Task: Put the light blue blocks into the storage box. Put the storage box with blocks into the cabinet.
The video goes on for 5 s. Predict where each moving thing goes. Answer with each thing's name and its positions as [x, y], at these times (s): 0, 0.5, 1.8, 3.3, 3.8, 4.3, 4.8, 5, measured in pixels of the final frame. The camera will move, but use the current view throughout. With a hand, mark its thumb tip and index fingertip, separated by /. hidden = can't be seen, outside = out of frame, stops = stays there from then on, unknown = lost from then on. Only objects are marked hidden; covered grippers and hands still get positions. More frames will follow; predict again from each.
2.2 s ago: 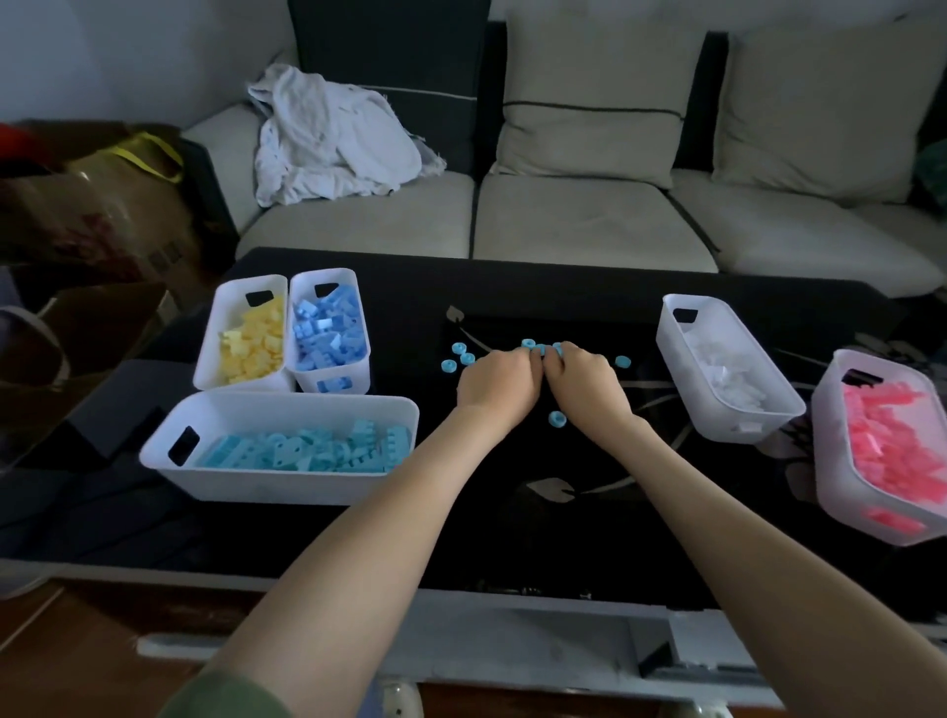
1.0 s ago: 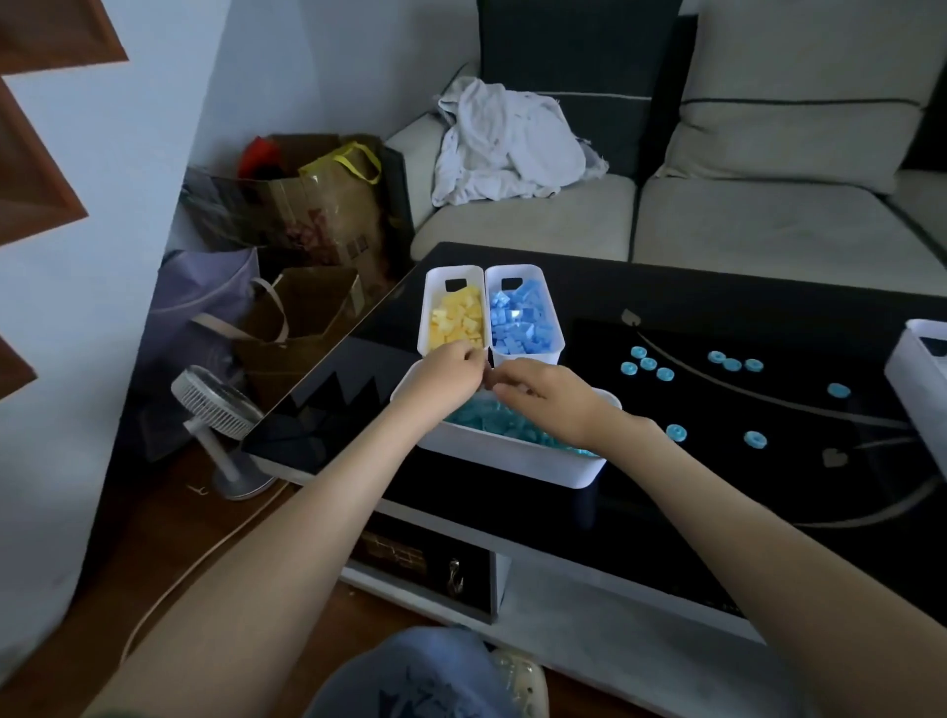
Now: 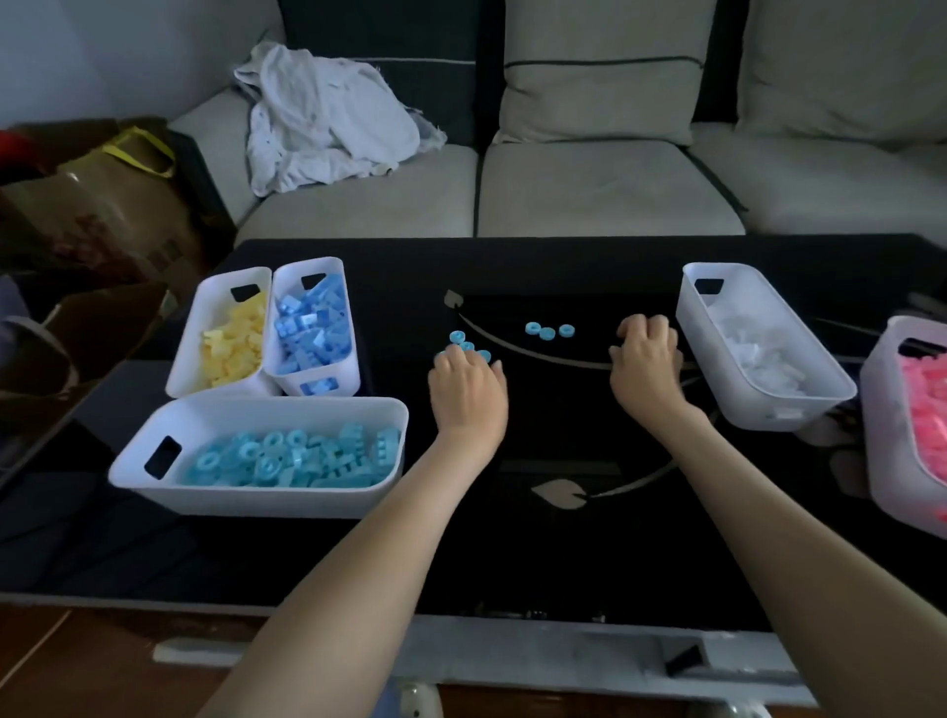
left hand: [496, 358]/[467, 359] [494, 342]/[481, 310] [529, 303]/[502, 321] [466, 346]/[464, 360] [368, 321]/[385, 301] [437, 329]/[451, 315] outside outside/[929, 472]
right hand: [618, 350]/[627, 334] [539, 329]/[548, 297] [549, 337]/[555, 338] [587, 348]/[584, 324] [449, 309]/[442, 291] [471, 367]/[451, 348] outside outside

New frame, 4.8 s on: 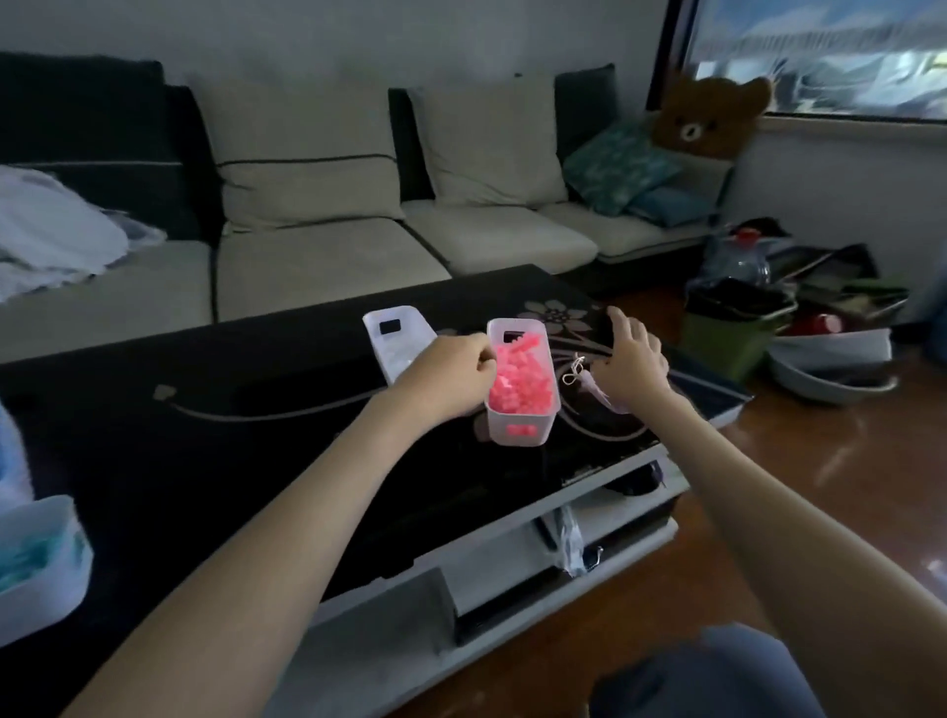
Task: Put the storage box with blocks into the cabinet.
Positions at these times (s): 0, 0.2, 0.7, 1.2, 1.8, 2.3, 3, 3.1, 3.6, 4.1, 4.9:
white box of pink blocks: [521, 380] [521, 380] [521, 380] [521, 380] [521, 380] [521, 370] [452, 522] [424, 559] [404, 622] [373, 693] outside
small pink plastic bag: [595, 382] [585, 399] [485, 517] [489, 585] [490, 562] hidden hidden hidden hidden [495, 545] [495, 545]
left hand: [485, 355]/[493, 361] [495, 381]/[484, 408] [469, 524]/[475, 527] [480, 616]/[472, 632] [479, 576]/[477, 596] [449, 500]/[437, 496] [482, 643]/[464, 611] [463, 703]/[453, 649] outside outside outside
right hand: [595, 360]/[611, 317] [594, 407]/[596, 404] [488, 544]/[495, 550] [503, 593]/[506, 591] [495, 560]/[496, 552] [519, 457]/[515, 385] [479, 686]/[492, 669] outside [443, 584]/[413, 526] [433, 628]/[419, 572] outside

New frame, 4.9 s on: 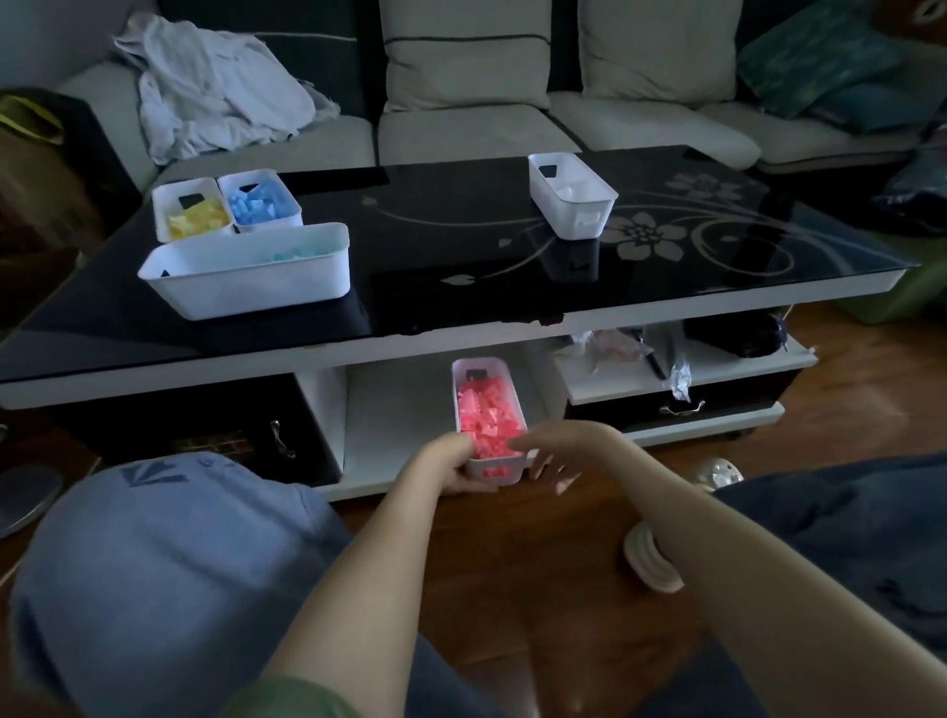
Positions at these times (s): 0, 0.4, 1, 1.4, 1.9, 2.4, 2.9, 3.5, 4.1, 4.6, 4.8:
white box of pink blocks: [488, 417] [516, 417] [533, 405] [530, 390] stops
white box of white blocks: [571, 195] [571, 195] [571, 195] [571, 195] [570, 185] [557, 229] [479, 312] [471, 414] [481, 432] stops
left hand: [499, 455]/[501, 453] [515, 437]/[520, 440] [527, 433]/[530, 416] [508, 416]/[524, 420] [531, 242]/[538, 245] [521, 251]/[518, 283] [474, 305]/[463, 324] [451, 423]/[434, 430] [484, 442]/[484, 442] [452, 425]/[452, 434] [467, 425]/[469, 419]
right hand: [505, 446]/[517, 459] [547, 459]/[543, 472] [550, 452]/[564, 430] [528, 430]/[523, 438] [575, 226]/[582, 181] [566, 254]/[568, 262] [524, 342]/[535, 349] [512, 389]/[514, 407] [524, 437]/[522, 434] [504, 430]/[511, 421] [514, 443]/[510, 422]

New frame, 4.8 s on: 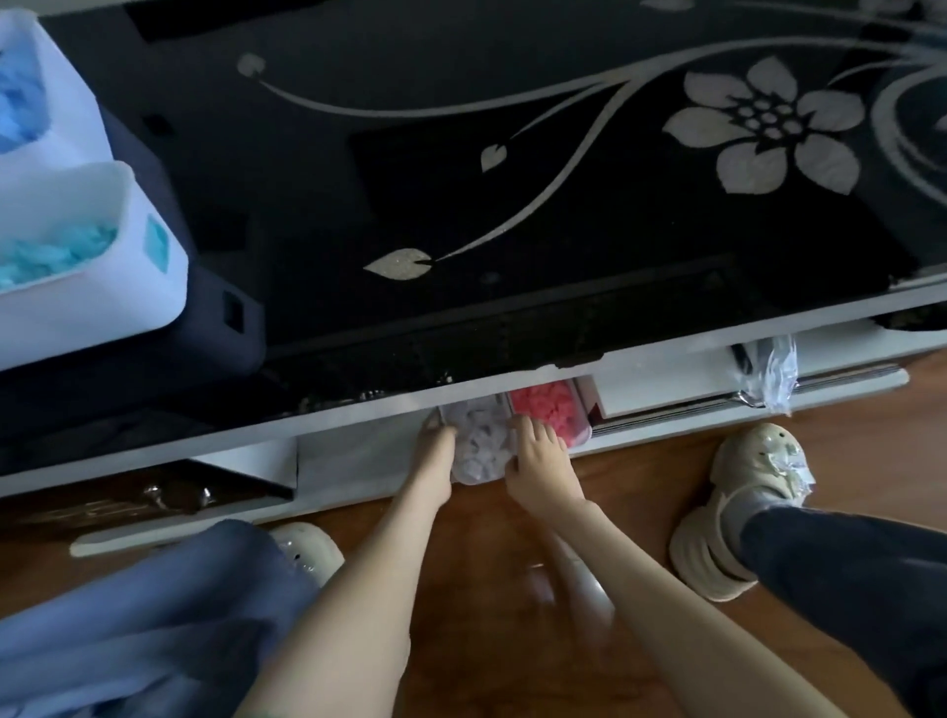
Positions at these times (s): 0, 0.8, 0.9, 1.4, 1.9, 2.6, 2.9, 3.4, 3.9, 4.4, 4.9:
white box of light blue (teal) blocks: [77, 264] [77, 264] [77, 264] [43, 269] [151, 401] [372, 480] [404, 443] [421, 439] [380, 458] stops
white box of blue blocks: [37, 96] [37, 96] [37, 96] [37, 96] [37, 96] [37, 96] [37, 96] [37, 96] [37, 96] [37, 96] [38, 137]
left hand: [453, 425]/[457, 409] [442, 450]/[433, 413] [400, 450]/[410, 417] outside [133, 453]/[161, 465] [369, 528]/[357, 517] [378, 468]/[371, 456] [410, 442]/[391, 408] [387, 454]/[406, 440] [103, 316]/[81, 304] outside/[11, 336]
right hand: [516, 460]/[512, 423] [465, 457]/[467, 466] [433, 464]/[440, 487] [36, 319]/outside [133, 515]/[177, 528] [447, 524]/[445, 518] [446, 525]/[429, 507] [435, 491]/[415, 471] [406, 466]/[395, 464] [167, 295]/[108, 148] [82, 221]/[48, 172]

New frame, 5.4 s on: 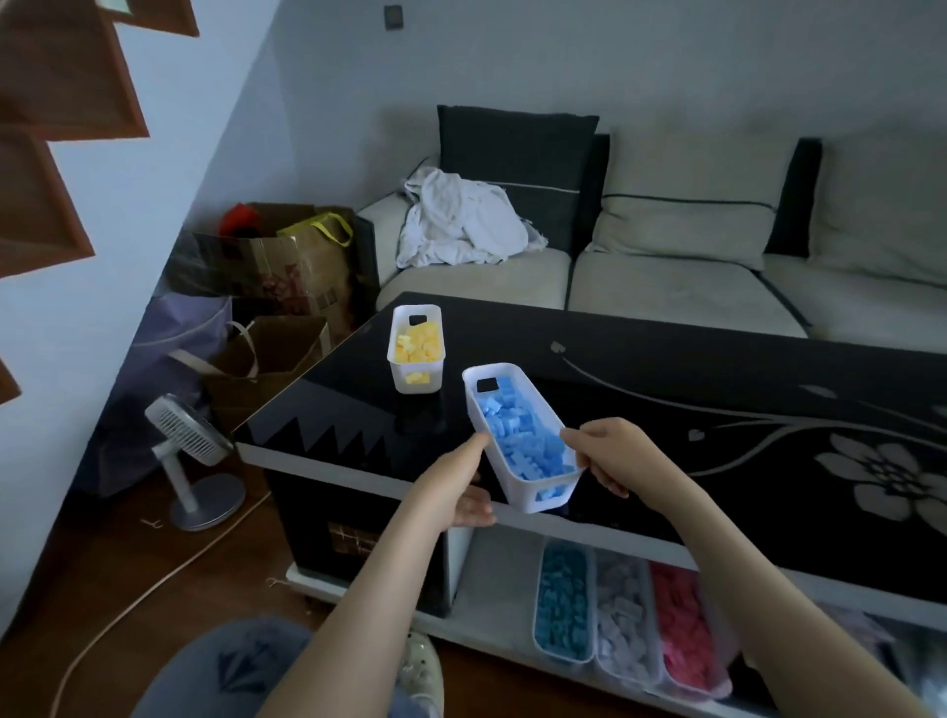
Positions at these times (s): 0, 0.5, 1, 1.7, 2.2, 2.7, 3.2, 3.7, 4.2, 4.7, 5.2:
white box of blue blocks: [521, 437] [507, 518] [484, 624] [513, 590] [508, 586] [509, 577] stops
white box of yellow blocks: [416, 348] [416, 348] [416, 348] [416, 348] [416, 348] [416, 348] [416, 348] [421, 347] [491, 445] [598, 597] [574, 621]
left hand: [491, 431]/[482, 477] [471, 469]/[475, 512] [468, 585]/[458, 607] [507, 653]/[509, 640] [492, 627]/[499, 623] [505, 611]/[499, 613] [451, 436]/[468, 422] [407, 429]/[399, 408] [502, 471]/[500, 466] [617, 647]/[634, 631] [589, 654]/[601, 638]
right hand: [563, 434]/[582, 464] [606, 560]/[549, 538] [579, 663]/[535, 625] [546, 650]/[538, 615] [525, 630]/[532, 606] [533, 600]/[524, 581] [503, 440]/[501, 383] [434, 397]/[422, 362] [560, 432]/[584, 453] [701, 636]/[741, 676] [653, 701]/[649, 680]

